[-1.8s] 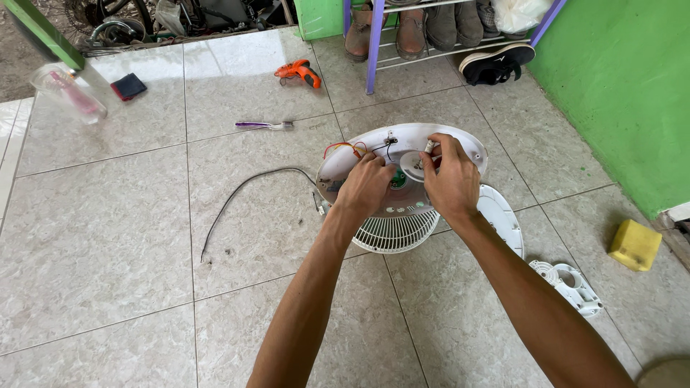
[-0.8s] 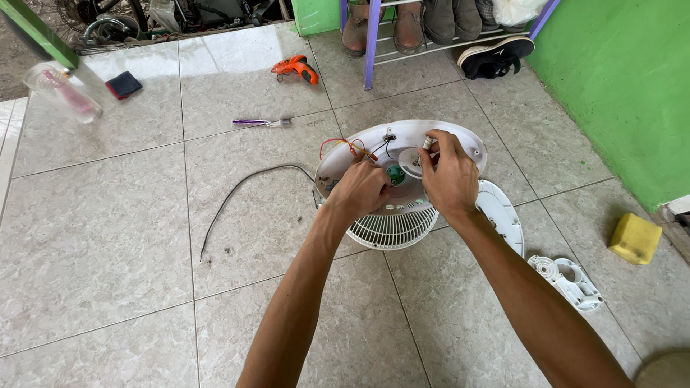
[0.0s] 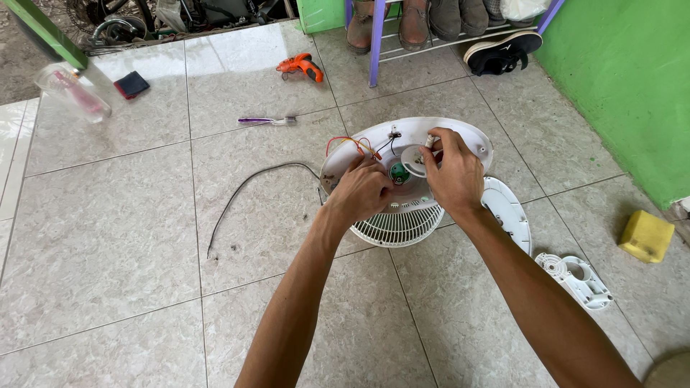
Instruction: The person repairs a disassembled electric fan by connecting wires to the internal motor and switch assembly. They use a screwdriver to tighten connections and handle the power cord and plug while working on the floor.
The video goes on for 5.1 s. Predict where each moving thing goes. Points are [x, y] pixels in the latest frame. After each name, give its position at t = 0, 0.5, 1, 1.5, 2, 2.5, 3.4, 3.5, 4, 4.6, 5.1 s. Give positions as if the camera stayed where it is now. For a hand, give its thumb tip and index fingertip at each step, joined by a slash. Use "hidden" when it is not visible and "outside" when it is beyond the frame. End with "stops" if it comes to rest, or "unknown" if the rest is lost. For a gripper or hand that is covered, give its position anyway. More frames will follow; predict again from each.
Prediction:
white oval fan base: [406, 165] [410, 165] [413, 166] [413, 167] [413, 172] [410, 174] stops
round white disc with shaft: [418, 161] [409, 163] [409, 170] [403, 174] [404, 180] [400, 181] stops
left hand: [387, 191]/[389, 192] [399, 202]/[382, 207] [401, 211]/[393, 197] [397, 214]/[385, 208] [397, 215]/[387, 193] [397, 220]/[385, 199] [398, 222]/[384, 201] stops
right hand: [422, 151]/[433, 134] [413, 158]/[416, 142] [411, 169]/[413, 157] [410, 177]/[403, 165] [412, 182]/[405, 170] [404, 182]/[409, 172] [408, 186]/[408, 174] [406, 187]/[409, 174] [408, 188]/[409, 175] stops

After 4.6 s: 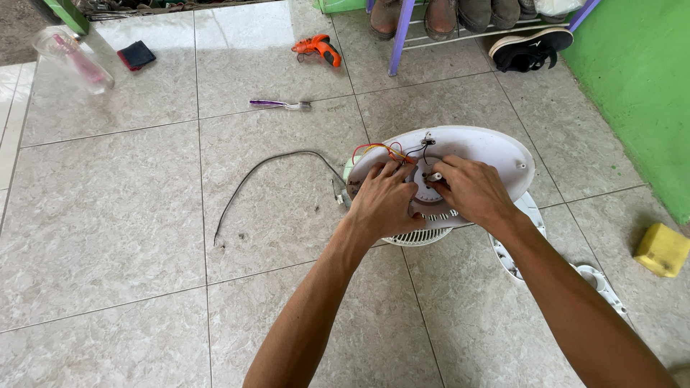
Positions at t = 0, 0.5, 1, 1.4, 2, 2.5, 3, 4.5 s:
white oval fan base: [440, 176] [442, 178] [441, 177] [440, 178] [440, 180] [439, 181] [434, 180] [444, 202]
round white disc with shaft: [429, 182] [430, 184] [428, 183] [428, 185] [429, 187] [430, 187] [427, 198] [427, 198]
left hand: [422, 225]/[407, 199] [426, 225]/[409, 198] [423, 225]/[408, 199] [424, 225]/[410, 192] [413, 198]/[410, 188] [412, 203]/[418, 180] [400, 197]/[410, 175] [190, 270]/[197, 266]
right hand: [433, 187]/[436, 175] [435, 190]/[436, 178] [435, 189]/[436, 174] [430, 188]/[436, 176] [432, 190]/[439, 176] [436, 196]/[442, 174] [449, 209]/[446, 159] [242, 256]/[233, 242]

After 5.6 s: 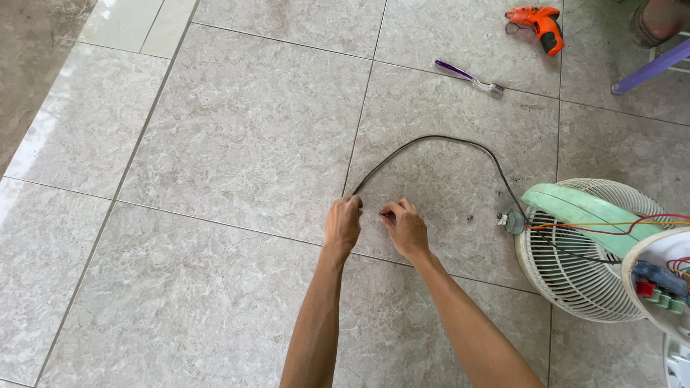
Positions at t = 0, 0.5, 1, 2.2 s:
small metal fastener: [359, 209] [398, 204] [427, 217] [457, 213]
small metal fastener: [382, 216] [411, 216] [431, 218] hidden
left hand: [357, 210]/[358, 208] [393, 197]/[396, 198] [423, 215]/[426, 210] [452, 217]/[455, 212]
right hand: [382, 219]/[384, 214] [414, 217]/[414, 213] [434, 220]/[431, 214] [481, 227]/[480, 215]

